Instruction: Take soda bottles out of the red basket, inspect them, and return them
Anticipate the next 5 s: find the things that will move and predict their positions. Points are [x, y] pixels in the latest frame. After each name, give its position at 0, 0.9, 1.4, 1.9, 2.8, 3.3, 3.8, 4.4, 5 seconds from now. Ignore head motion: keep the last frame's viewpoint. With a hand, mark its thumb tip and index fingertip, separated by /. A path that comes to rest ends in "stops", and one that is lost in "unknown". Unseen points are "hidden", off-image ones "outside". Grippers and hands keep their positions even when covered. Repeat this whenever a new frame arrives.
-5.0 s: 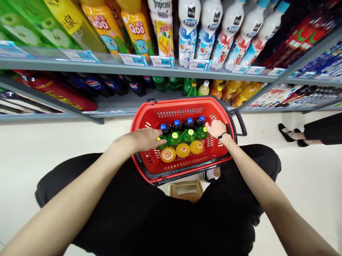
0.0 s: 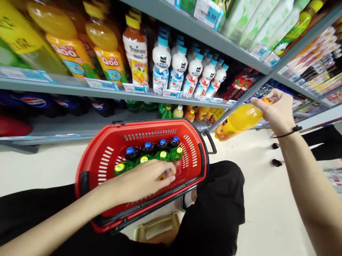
large orange juice bottle: [242, 119] [149, 147] [150, 148] [151, 150] [144, 158] [137, 163] [141, 160] [144, 157] [143, 158]
left hand: [173, 174]/[173, 177] [146, 168]/[152, 143] [146, 148]/[153, 133] [137, 148]/[143, 124] [121, 146]/[133, 137] [99, 158]/[122, 151] [111, 136]/[123, 141] [109, 139]/[121, 144] [111, 140]/[123, 145]
right hand: [249, 101]/[266, 103] [163, 148]/[151, 158] [166, 154]/[147, 170] [178, 151]/[172, 153] [173, 152]/[169, 153] [168, 158]/[161, 158] [175, 155]/[170, 157] [183, 149]/[176, 151] [179, 151]/[175, 152]

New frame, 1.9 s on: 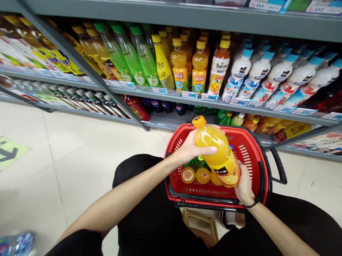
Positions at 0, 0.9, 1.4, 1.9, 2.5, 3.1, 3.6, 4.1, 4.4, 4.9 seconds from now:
large orange juice bottle: [217, 153] [210, 158] [206, 160] [209, 159] [212, 158] [211, 159] [211, 158] [209, 160] [216, 163] [240, 174]
left hand: [217, 152]/[218, 130] [206, 146]/[214, 141] [198, 153]/[208, 152] [204, 138]/[209, 143] [205, 140]/[210, 146] [205, 141]/[210, 147] [205, 139]/[210, 143] [207, 145]/[210, 140] [212, 146]/[210, 148] [246, 169]/[239, 163]
right hand: [238, 161]/[231, 161] [231, 160]/[227, 160] [226, 164]/[220, 162] [234, 164]/[229, 164] [244, 162]/[236, 160] [238, 162]/[235, 161] [232, 163]/[229, 162] [232, 164]/[227, 164] [239, 165]/[237, 167] [247, 152]/[246, 157]

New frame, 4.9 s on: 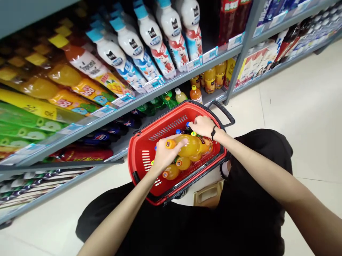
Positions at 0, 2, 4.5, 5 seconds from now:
large orange juice bottle: [188, 146] [207, 147] [196, 152] [196, 152]
left hand: [187, 141]/[185, 137] [205, 146]/[207, 145] [132, 155]/[132, 158] [131, 156]/[133, 158]
right hand: [190, 123]/[195, 126] [192, 131]/[196, 130] [189, 143]/[197, 144] [193, 150]/[198, 144]

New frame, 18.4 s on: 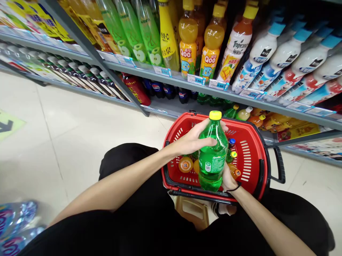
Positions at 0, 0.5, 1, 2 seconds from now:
green Sprite bottle with yellow cap: [212, 152] [223, 171] [210, 143] [214, 154]
left hand: [220, 143]/[228, 127] [230, 154]/[232, 131] [221, 131]/[209, 113] [219, 160]/[215, 123]

